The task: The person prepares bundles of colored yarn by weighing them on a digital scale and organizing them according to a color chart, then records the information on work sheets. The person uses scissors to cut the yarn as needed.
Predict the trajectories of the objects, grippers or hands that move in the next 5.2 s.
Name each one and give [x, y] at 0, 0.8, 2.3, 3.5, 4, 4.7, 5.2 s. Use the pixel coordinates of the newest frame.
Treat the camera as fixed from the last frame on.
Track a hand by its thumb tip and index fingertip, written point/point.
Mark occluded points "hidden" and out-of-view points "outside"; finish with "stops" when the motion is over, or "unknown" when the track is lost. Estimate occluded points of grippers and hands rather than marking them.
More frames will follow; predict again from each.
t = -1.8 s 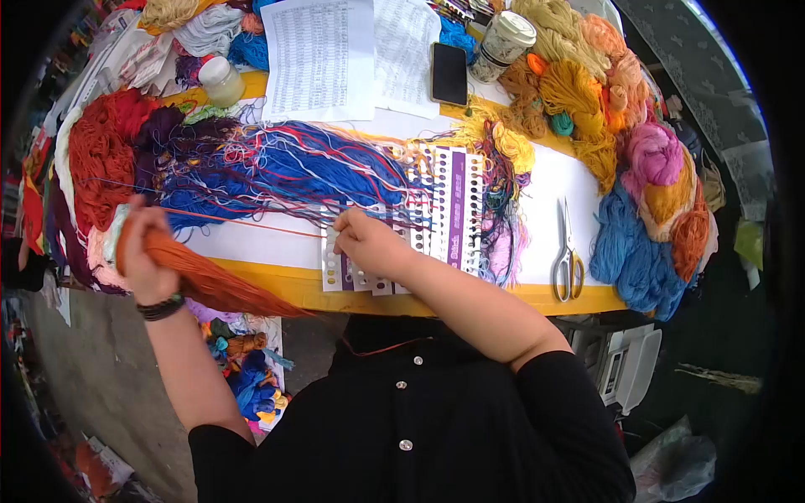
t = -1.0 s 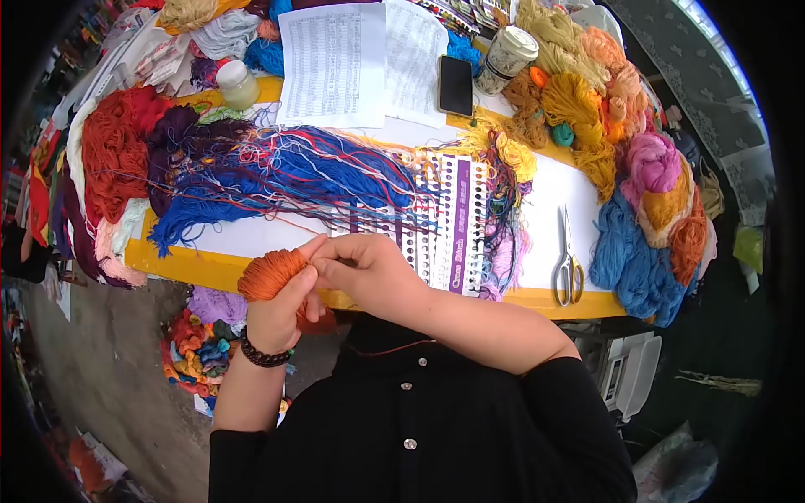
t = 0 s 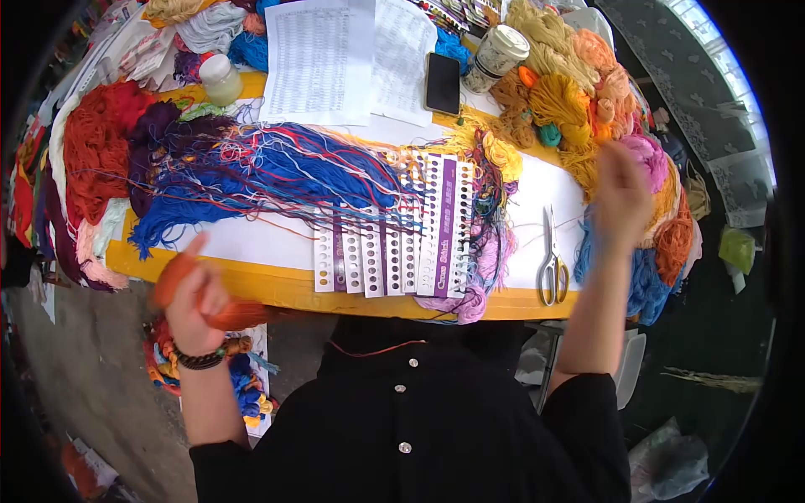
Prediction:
bundle of cut rust-orange yarn: [179, 279] [305, 236] [292, 276] [323, 234] [326, 232] [209, 242] [296, 280]
white and purple thread organizer cards: [405, 229] [418, 222] [423, 228] [424, 221] [427, 222] [416, 227] [442, 233]
left hand: [194, 273]/[200, 238] [348, 238]/[345, 231] [335, 283]/[341, 245] [367, 241]/[363, 233] [371, 235]/[368, 221] [194, 195]/[204, 183] [337, 290]/[349, 259]
right hand: [602, 156]/[598, 149] [358, 240]/[365, 249] [340, 274]/[334, 279] [384, 239]/[382, 251] [386, 238]/[383, 234] [379, 248]/[380, 239] [377, 264]/[369, 269]

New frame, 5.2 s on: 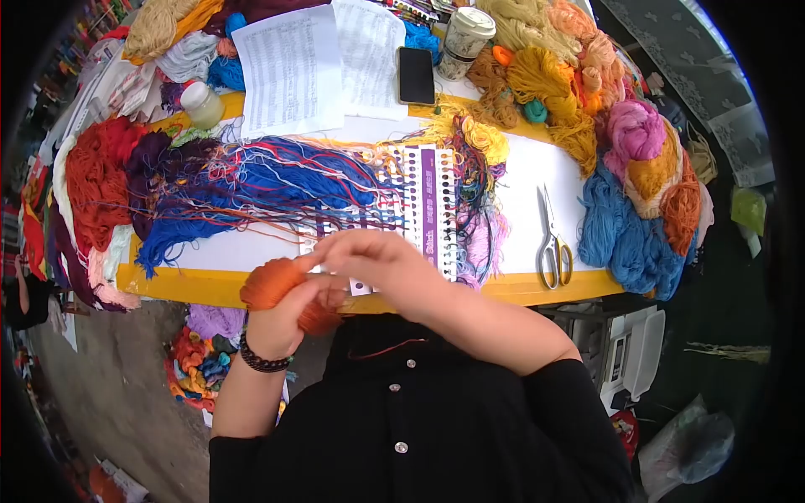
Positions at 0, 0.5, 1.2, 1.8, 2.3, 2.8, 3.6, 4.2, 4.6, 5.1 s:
bundle of cut rust-orange yarn: [270, 282] [273, 256] [319, 229] [321, 226] [304, 232] [254, 253] [196, 276] [342, 230] [341, 225] [324, 232]
white and purple thread organizer cards: [396, 216] [396, 216] [411, 215] [410, 216] [405, 218] [401, 224] [401, 224] [413, 216] stops
left hand: [310, 288]/[320, 257] [304, 261]/[320, 238] [359, 227]/[360, 229] [368, 235]/[362, 230] [347, 236]/[347, 217] [268, 230]/[280, 213] [205, 256]/[207, 225] [382, 229]/[385, 226] [386, 235]/[381, 226] [370, 234]/[368, 218]
right hand: [336, 259]/[330, 264] [442, 219]/[439, 216] [387, 234]/[389, 248] [387, 237]/[389, 244] [387, 236]/[387, 231] [375, 243]/[373, 239] [645, 158]/[636, 155] [407, 231]/[406, 245] [401, 233]/[404, 240] [408, 234]/[405, 230]

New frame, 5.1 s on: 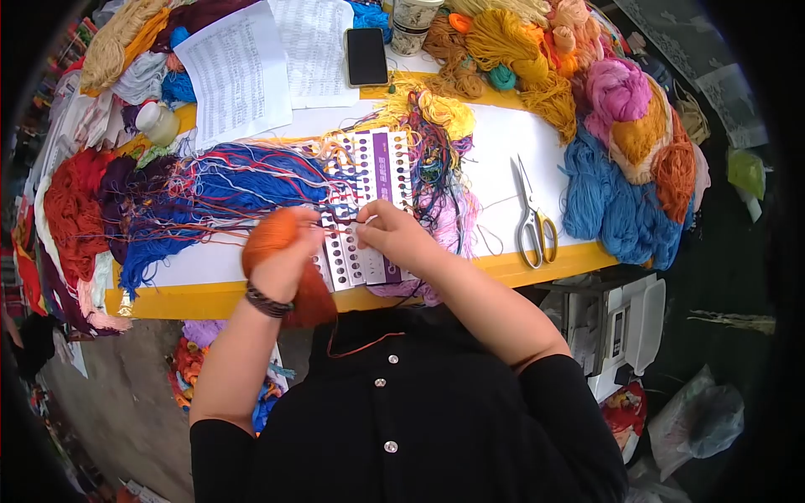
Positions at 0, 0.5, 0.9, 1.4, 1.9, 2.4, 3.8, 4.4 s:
bundle of cut rust-orange yarn: [272, 238] [217, 265] [269, 293] [221, 292] [290, 236] [300, 227] [273, 233] [275, 270]
white and purple thread organizer cards: [358, 211] [347, 228] [347, 228] [347, 228] [362, 214] [370, 213] [372, 218] [381, 226]
left hand: [318, 233]/[316, 217] [218, 233]/[233, 217] [314, 298]/[316, 250] [232, 282]/[238, 247] [328, 226]/[341, 220] [337, 214]/[343, 216] [307, 217]/[310, 202] [313, 274]/[327, 240]
right hand: [361, 227]/[360, 222] [344, 247]/[343, 244] [308, 289]/[309, 298] [553, 182]/[542, 200] [367, 242]/[363, 239] [374, 225]/[377, 230] [375, 230]/[375, 222] [328, 265]/[324, 268]

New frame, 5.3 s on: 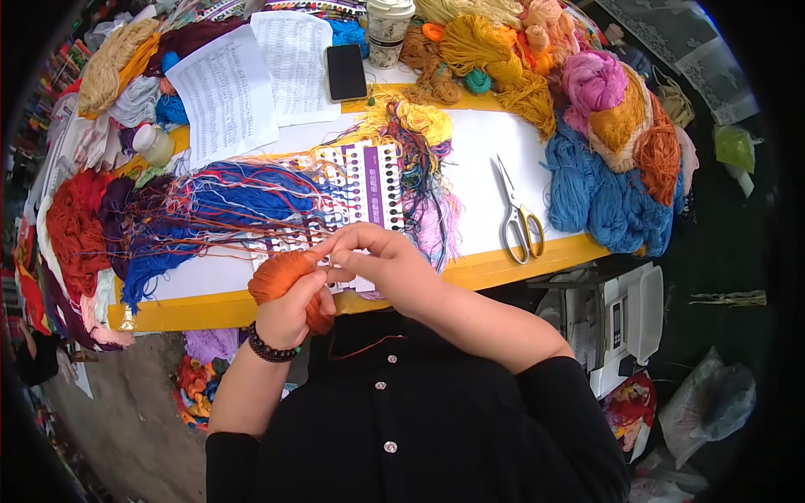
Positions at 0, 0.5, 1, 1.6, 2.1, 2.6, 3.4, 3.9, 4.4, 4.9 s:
bundle of cut rust-orange yarn: [282, 274] [201, 270] [300, 242] [303, 241] [208, 263] [281, 368] [218, 235] [263, 401] [267, 338] [254, 360]
white and purple thread organizer cards: [347, 216] [347, 216] [364, 219] [362, 217] [338, 231] [327, 231] stops
left hand: [316, 273]/[328, 244] [213, 258]/[227, 231] [345, 236]/[350, 230] [357, 236]/[357, 223] [197, 227]/[199, 203] [283, 430]/[301, 437] [176, 339]/[163, 326] [146, 384]/[128, 369] [224, 403]/[197, 373] [236, 406]/[203, 387]
right hand: [340, 256]/[336, 263] [524, 168]/[521, 161] [374, 237]/[374, 246] [373, 240]/[374, 235] [368, 248]/[368, 236] [267, 380]/[205, 339] [100, 399]/[59, 396] outside/[194, 484] [230, 369]/[222, 365] [223, 422]/[176, 409]

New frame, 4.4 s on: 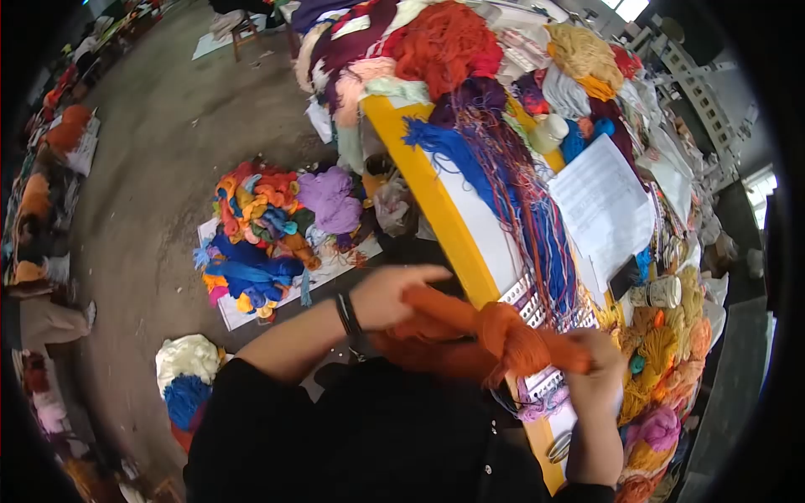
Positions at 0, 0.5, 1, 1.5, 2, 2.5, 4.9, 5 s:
bundle of cut rust-orange yarn: [501, 334] [419, 301] [265, 250] [258, 272] [258, 272] [258, 272] hidden hidden
left hand: [423, 311]/[448, 275] [407, 317]/[413, 274] [267, 258]/[256, 234] [309, 339]/[293, 316] [602, 352]/[688, 277] unknown
right hand: [559, 354]/[567, 350] [433, 331]/[439, 275] [480, 322]/[485, 303] [483, 343]/[485, 331] [566, 383]/[567, 376] [557, 388]/[556, 384] [618, 471]/[633, 479] [623, 489]/outside

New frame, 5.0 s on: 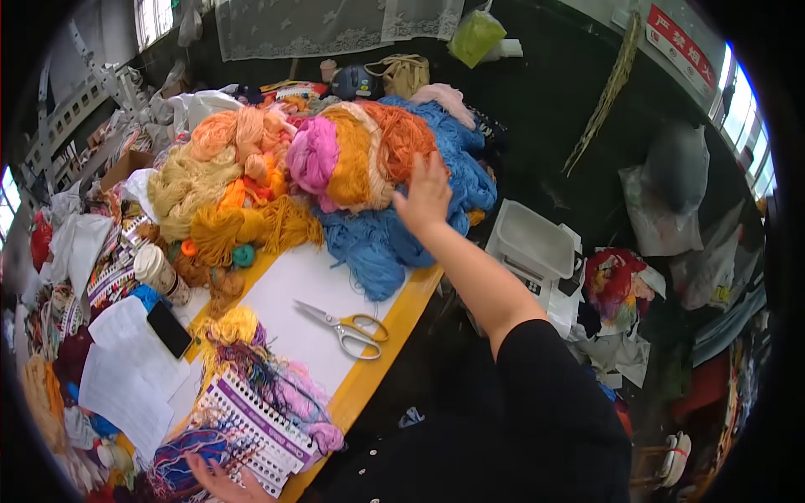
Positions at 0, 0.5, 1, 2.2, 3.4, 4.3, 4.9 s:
large orange yarn skein: [402, 145] [421, 73] [537, 255] [438, 304] [441, 281] [469, 338] [410, 354]
left hand: [231, 473]/[191, 464] [248, 443]/[227, 422] [325, 423]/[317, 400] [573, 302]/[559, 239] [549, 278]/[517, 223] [496, 374]/[500, 349] [255, 326]/[278, 316]
right hand: [397, 194]/[421, 156] [460, 18]/[452, 10] [560, 128]/[515, 121] [495, 391]/[492, 334] [471, 381]/[461, 382] [456, 344]/[453, 310] [510, 308]/[518, 290]

